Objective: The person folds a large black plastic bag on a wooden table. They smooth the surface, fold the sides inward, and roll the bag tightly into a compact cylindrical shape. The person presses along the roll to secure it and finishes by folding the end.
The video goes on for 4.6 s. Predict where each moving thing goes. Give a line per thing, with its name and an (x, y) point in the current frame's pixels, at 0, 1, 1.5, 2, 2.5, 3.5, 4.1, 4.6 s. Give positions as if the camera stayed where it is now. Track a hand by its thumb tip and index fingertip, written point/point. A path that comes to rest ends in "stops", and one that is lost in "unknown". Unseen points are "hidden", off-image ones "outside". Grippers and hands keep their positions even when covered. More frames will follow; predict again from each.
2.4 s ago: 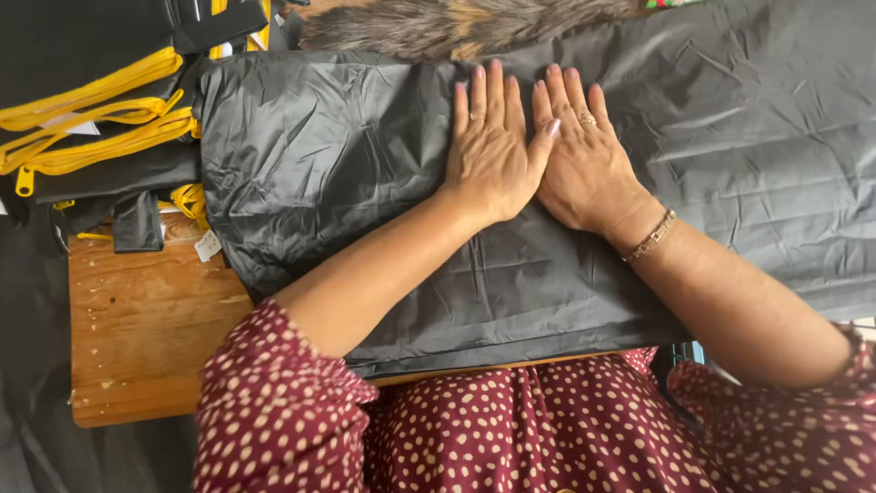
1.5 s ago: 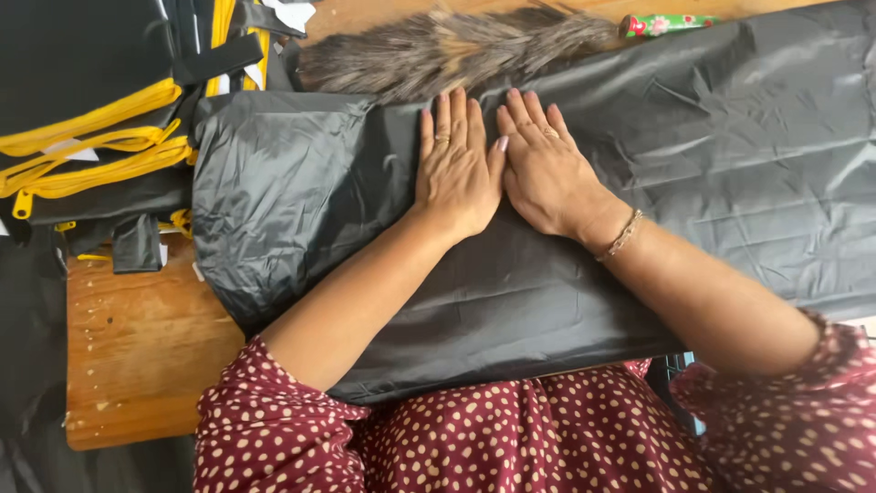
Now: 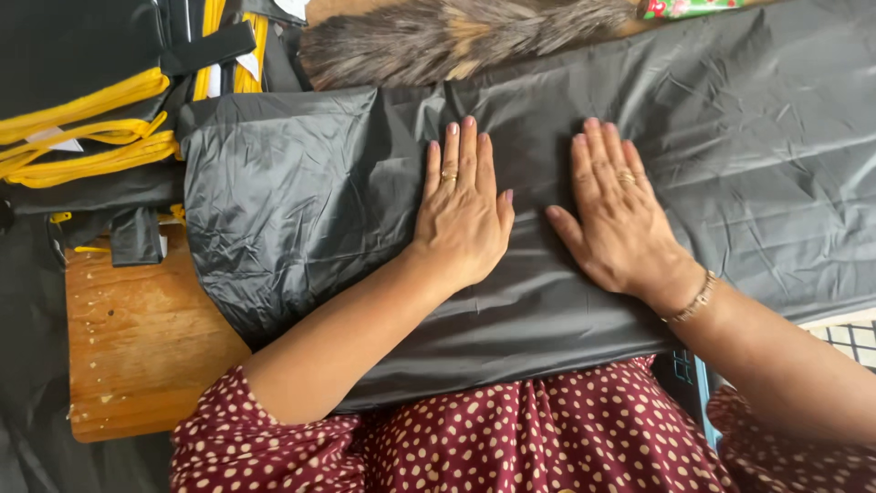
large black plastic bag: (554, 212) (560, 202) (556, 207) (550, 202) (551, 205) (538, 200) (539, 204) (533, 196)
left hand: (510, 195)/(483, 136) (465, 149)/(446, 96) (485, 149)/(449, 97) (485, 148)/(454, 95) (482, 151)/(453, 97) (485, 146)/(450, 92) (484, 128)/(454, 83) (446, 163)/(410, 108)
right hand: (551, 213)/(576, 139) (458, 145)/(456, 96) (527, 137)/(549, 75) (562, 162)/(607, 95) (558, 226)/(592, 143) (501, 290)/(518, 197) (532, 206)/(536, 131) (577, 169)/(613, 94)

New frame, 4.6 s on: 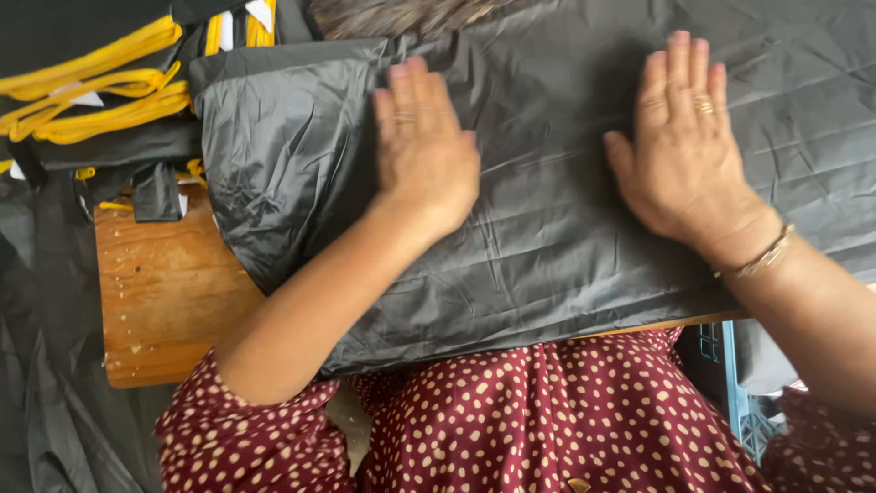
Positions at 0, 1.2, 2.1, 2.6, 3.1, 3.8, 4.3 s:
large black plastic bag: (561, 171) (538, 183) (564, 182) (591, 179) (606, 180) stops
left hand: (469, 134)/(433, 75) (465, 233)/(439, 164) (520, 144)/(494, 76) (517, 115)/(507, 60) (519, 105)/(501, 43) (484, 89)/(427, 41) (529, 126)/(499, 64)
right hand: (611, 142)/(657, 55) (644, 192)/(695, 108) (541, 156)/(539, 88) (541, 153)/(523, 86) (529, 81)/(525, 50) (511, 144)/(509, 74) (639, 95)/(668, 13)

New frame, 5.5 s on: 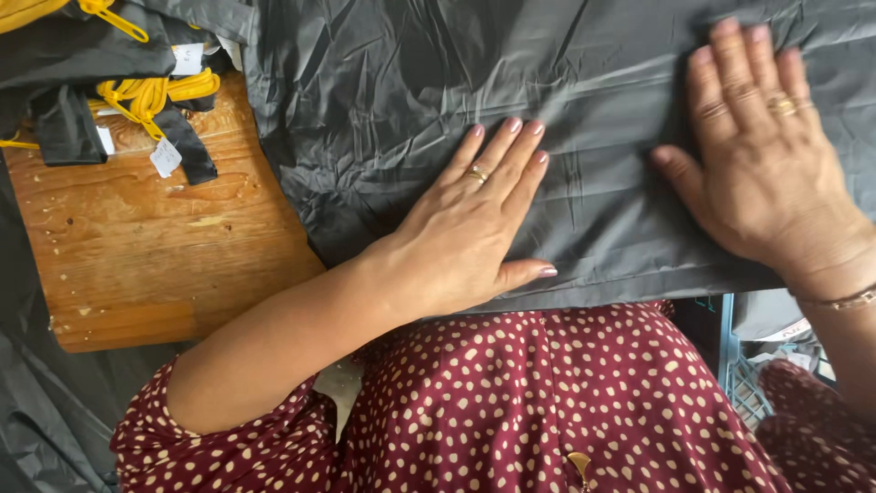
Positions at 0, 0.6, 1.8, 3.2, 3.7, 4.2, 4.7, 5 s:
large black plastic bag: (589, 137) (584, 130) (580, 124) (615, 45) (643, 45) (641, 44) (648, 46) (655, 41)
left hand: (557, 271)/(546, 153) (546, 261)/(553, 266) (555, 331)/(552, 253) (489, 114)/(445, 100) (498, 98)/(441, 104) (548, 58)/(476, 78) (579, 75)/(509, 81) (565, 82)/(516, 67)
right hand: (659, 159)/(700, 53) (609, 252)/(607, 156) (663, 272)/(628, 256) (630, 80)/(671, 101) (679, 119)/(705, 99) (683, 67)/(733, 70) (679, 59)/(733, 58) (543, 147)/(576, 28)

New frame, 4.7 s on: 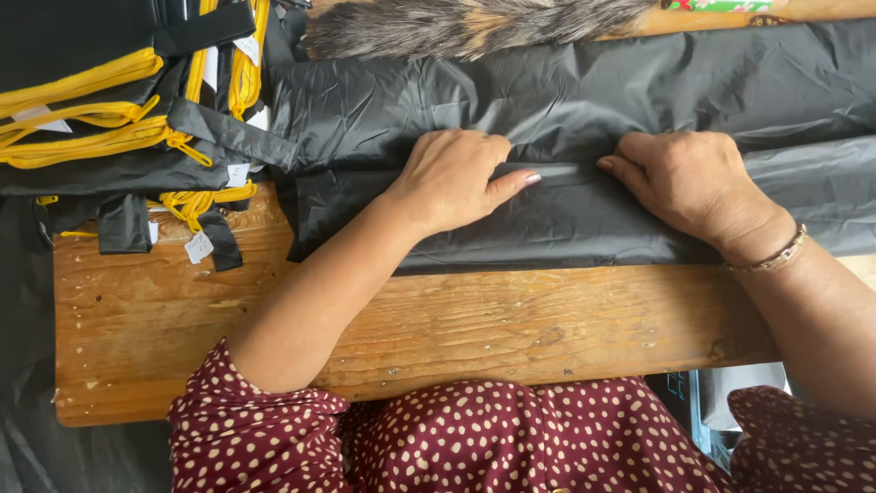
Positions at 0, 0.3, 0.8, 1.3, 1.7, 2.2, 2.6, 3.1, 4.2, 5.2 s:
large black plastic bag: (582, 156) (583, 154) (556, 157) (568, 153) (581, 149) (573, 183) (568, 180) (564, 170) (544, 170) (546, 173)
left hand: (535, 174)/(484, 178) (525, 179)/(489, 168) (502, 170)/(470, 168) (506, 164)/(485, 162) (496, 163)/(489, 135) (512, 202)/(490, 141) (500, 173)/(482, 156) (467, 187)/(476, 105) (463, 162)/(407, 105) (525, 134)/(486, 90)
right hand: (605, 165)/(642, 165) (513, 223)/(529, 145) (590, 199)/(630, 121) (535, 217)/(554, 133) (494, 183)/(501, 116) (556, 184)/(584, 111) (508, 200)/(507, 146) (470, 218)/(476, 136) (514, 185)/(531, 114) (516, 188)/(531, 121)

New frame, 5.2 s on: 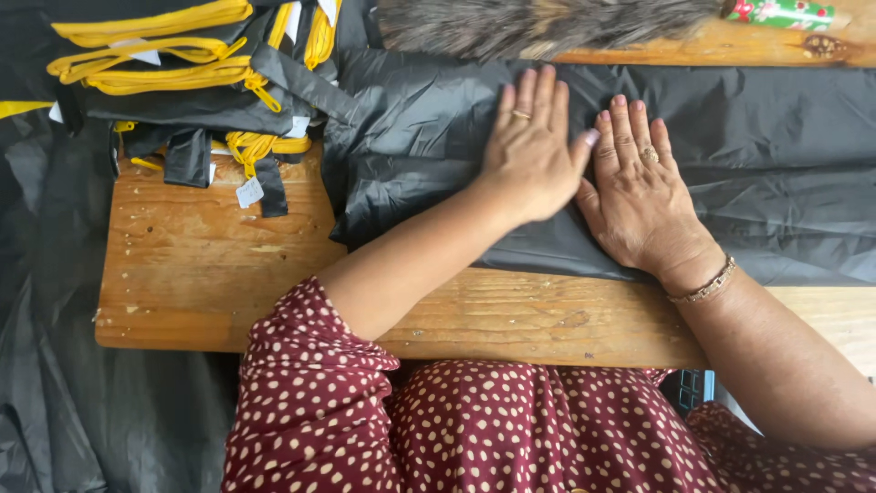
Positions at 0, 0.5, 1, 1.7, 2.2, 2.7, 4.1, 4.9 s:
left hand: (598, 127)/(560, 80) (533, 119)/(473, 80) (578, 146)/(550, 93) (594, 156)/(583, 110) (590, 157)/(583, 108) (604, 157)/(584, 108) (582, 85)/(567, 60) (549, 73)/(559, 53)
right hand: (576, 182)/(602, 117) (569, 185)/(597, 117) (608, 146)/(653, 87) (571, 217)/(605, 142) (592, 211)/(621, 128) (732, 149)/(768, 95) (673, 162)/(745, 114) (645, 197)/(737, 145)

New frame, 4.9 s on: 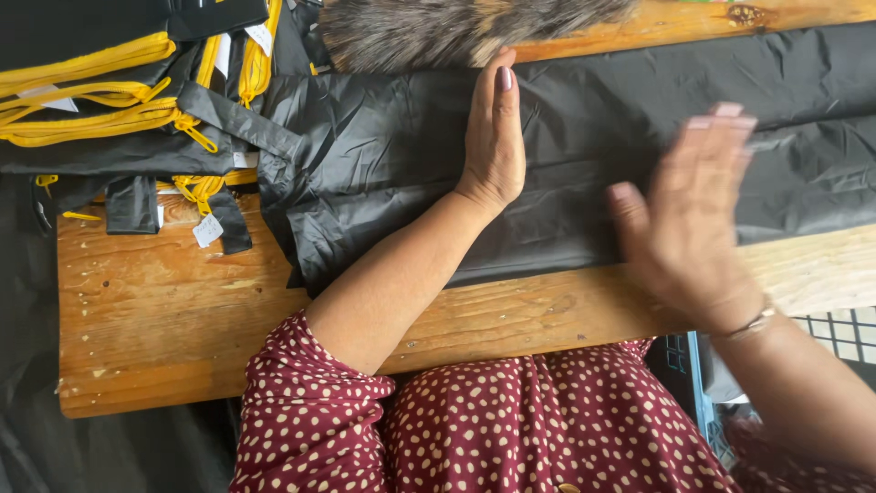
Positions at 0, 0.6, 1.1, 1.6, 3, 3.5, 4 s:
large black plastic bag: (568, 162) (571, 168) (584, 165) (579, 164) (529, 204) (539, 204) (548, 209)
left hand: (500, 75)/(511, 50) (508, 84)/(520, 55) (561, 115)/(557, 87) (555, 138)/(543, 133) (615, 275)/(570, 192) (611, 185)/(573, 119) (576, 213)/(565, 138)
right hand: (611, 190)/(692, 131) (649, 179)/(729, 124) (634, 151)/(666, 88) (559, 193)/(557, 125) (600, 240)/(519, 172) (550, 221)/(563, 146) (565, 199)/(599, 123)

